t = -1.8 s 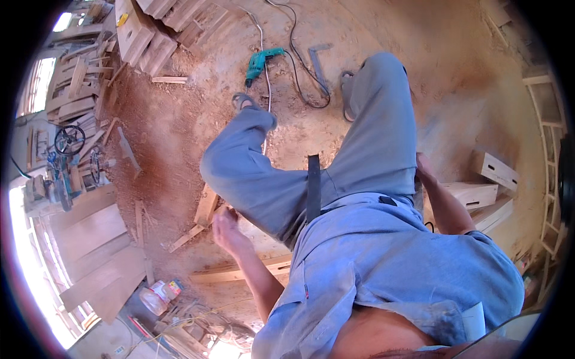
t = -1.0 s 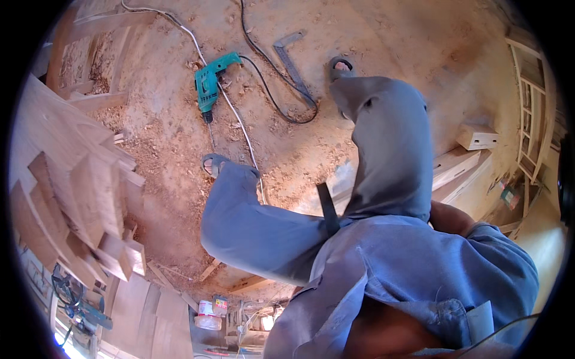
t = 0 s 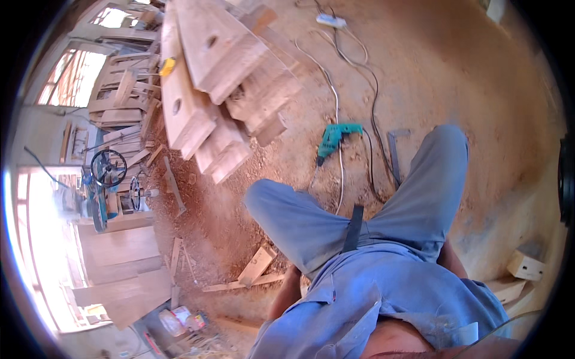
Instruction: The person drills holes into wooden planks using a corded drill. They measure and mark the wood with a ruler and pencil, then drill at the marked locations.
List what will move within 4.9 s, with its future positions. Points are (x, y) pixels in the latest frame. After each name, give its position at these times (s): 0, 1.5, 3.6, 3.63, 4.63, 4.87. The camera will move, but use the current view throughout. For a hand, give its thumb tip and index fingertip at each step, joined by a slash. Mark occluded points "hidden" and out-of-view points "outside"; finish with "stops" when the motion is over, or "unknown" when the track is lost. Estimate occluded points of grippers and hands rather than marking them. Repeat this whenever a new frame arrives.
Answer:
steel try square: (394, 154) (394, 143) (307, 217) (280, 215) (249, 179) (257, 148)
right hand: (432, 218)/(433, 220) (393, 159)/(398, 163) (327, 165)/(327, 165) (317, 144)/(319, 145) (234, 55)/(226, 52) (237, 61)/(228, 63)

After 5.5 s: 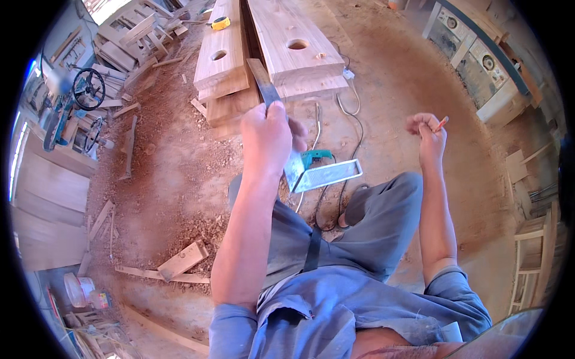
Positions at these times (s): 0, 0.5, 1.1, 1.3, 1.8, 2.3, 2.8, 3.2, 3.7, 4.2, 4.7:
steel try square: (278, 117) (274, 117) (325, 87) (262, 105) (272, 101) (270, 103) (287, 84) (291, 104) (274, 104) (271, 122) (314, 94)
red patterned pencil: (439, 125) (432, 144) (428, 142) (425, 145) (418, 149) (391, 146) (390, 146) (392, 151) (380, 154) (370, 154) (374, 149)
left hand: (280, 102)/(292, 120) (278, 112)/(288, 127) (329, 81)/(343, 105) (263, 102)/(279, 113) (277, 104)/(287, 115) (277, 103)/(286, 116) (296, 86)/(314, 102) (307, 107)/(316, 121) (286, 105)/(299, 118) (269, 111)/(279, 119) (322, 109)/(310, 126)
right hand: (421, 121)/(414, 118) (415, 145)/(410, 138) (411, 143)/(406, 138) (410, 147)/(403, 143) (411, 146)/(404, 146) (385, 144)/(378, 147) (384, 147)/(379, 148) (386, 151)/(382, 148) (379, 157)/(377, 154) (377, 157)/(374, 153) (376, 151)/(373, 147)

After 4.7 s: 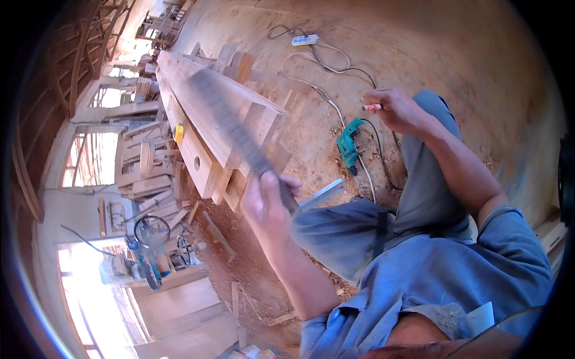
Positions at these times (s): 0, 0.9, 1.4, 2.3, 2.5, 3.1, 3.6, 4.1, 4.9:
steel try square: (255, 157) (259, 132) (262, 129) (260, 131) (259, 128) (259, 132) (257, 140) (256, 143) (255, 145)
red patterned pencil: (372, 108) (302, 35) (306, 36) (310, 35) (311, 31) (325, 32) (273, 91) (271, 104) (271, 107)
left hand: (266, 168)/(281, 175) (246, 185)/(233, 176) (249, 179)/(236, 171) (249, 179)/(239, 173) stops
right hand: (375, 106)/(369, 106) (277, 60)/(279, 59) (281, 61)/(283, 61) (283, 55)/(284, 58) (288, 43)/(288, 51) outside/(292, 37) (251, 120)/(252, 121) (252, 129)/(256, 126) (252, 130)/(254, 128)

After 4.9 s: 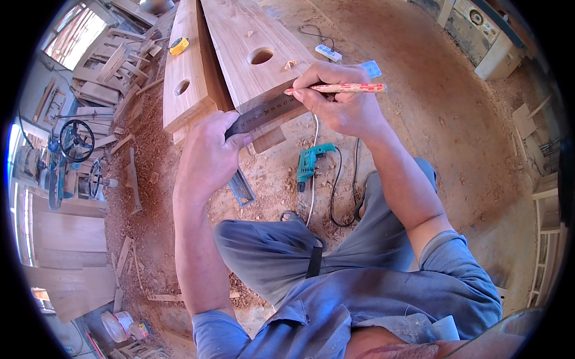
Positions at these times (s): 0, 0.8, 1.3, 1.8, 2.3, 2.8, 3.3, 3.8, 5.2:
steel try square: (274, 109) (288, 101) (295, 97) (291, 97) (280, 102) (275, 106) (273, 107) (273, 107) (267, 108)
red patterned pencil: (338, 88) (380, 74) (382, 72) (382, 70) (359, 108) (339, 108) (335, 107) (332, 106) (371, 81)
left hand: (244, 139)/(237, 128) (244, 137)/(235, 128) (239, 137)/(231, 129) (238, 137)/(230, 130) (241, 136)/(235, 125) (243, 136)/(234, 127) (243, 136)/(233, 128) (243, 136)/(233, 128) (208, 158)/(201, 133)
right hand: (300, 93)/(303, 92) (347, 58)/(341, 48) (355, 64)/(356, 54) (353, 58)/(352, 49) (336, 96)/(331, 92) (313, 102)/(312, 98) (309, 102)/(307, 97) (307, 102)/(305, 97) (346, 72)/(342, 66)

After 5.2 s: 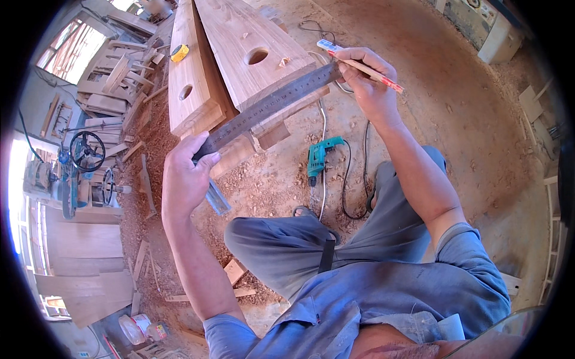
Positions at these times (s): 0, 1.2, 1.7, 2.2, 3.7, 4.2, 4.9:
steel try square: (268, 105) (264, 108) (262, 110) (264, 108) (195, 57) (212, 40) (212, 39)
red patterned pencil: (367, 70) (368, 70) (367, 68) (370, 67) (381, 176) (376, 176) (336, 151)
left hand: (215, 157)/(207, 134) (214, 157)/(206, 134) (215, 156)/(208, 134) (217, 153)/(208, 132) (236, 125)/(232, 122) (244, 113)/(233, 125) (244, 115)/(236, 125)
right hand: (342, 63)/(336, 58) (342, 64)/(337, 57) (343, 63)/(337, 56) (346, 64)/(340, 56) (374, 159)/(354, 149) (356, 170)/(351, 163) (324, 149)/(321, 134)

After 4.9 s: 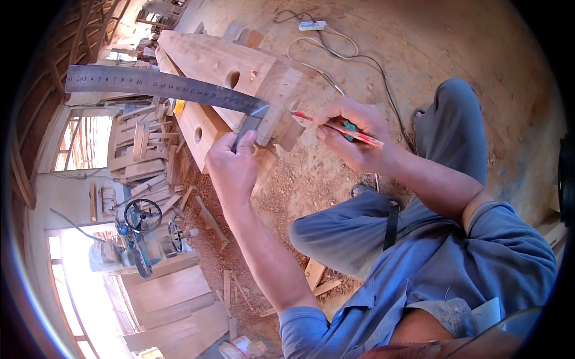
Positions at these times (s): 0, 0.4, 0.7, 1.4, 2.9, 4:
steel try square: (187, 88) (187, 88) (186, 86) (187, 88) (230, 202) (237, 225)
red patterned pencil: (338, 128) (316, 122) (308, 121) (296, 122) (253, 58) (211, 63)
left hand: (250, 133)/(248, 145) (250, 133)/(248, 144) (249, 134)/(251, 147) (251, 133)/(250, 140) (276, 180)/(283, 189) (274, 194)/(283, 202)
right hand: (326, 132)/(317, 120) (311, 128)/(299, 108) (308, 130)/(289, 109) (297, 129)/(279, 111) (242, 71)/(237, 69) (213, 69)/(209, 64)

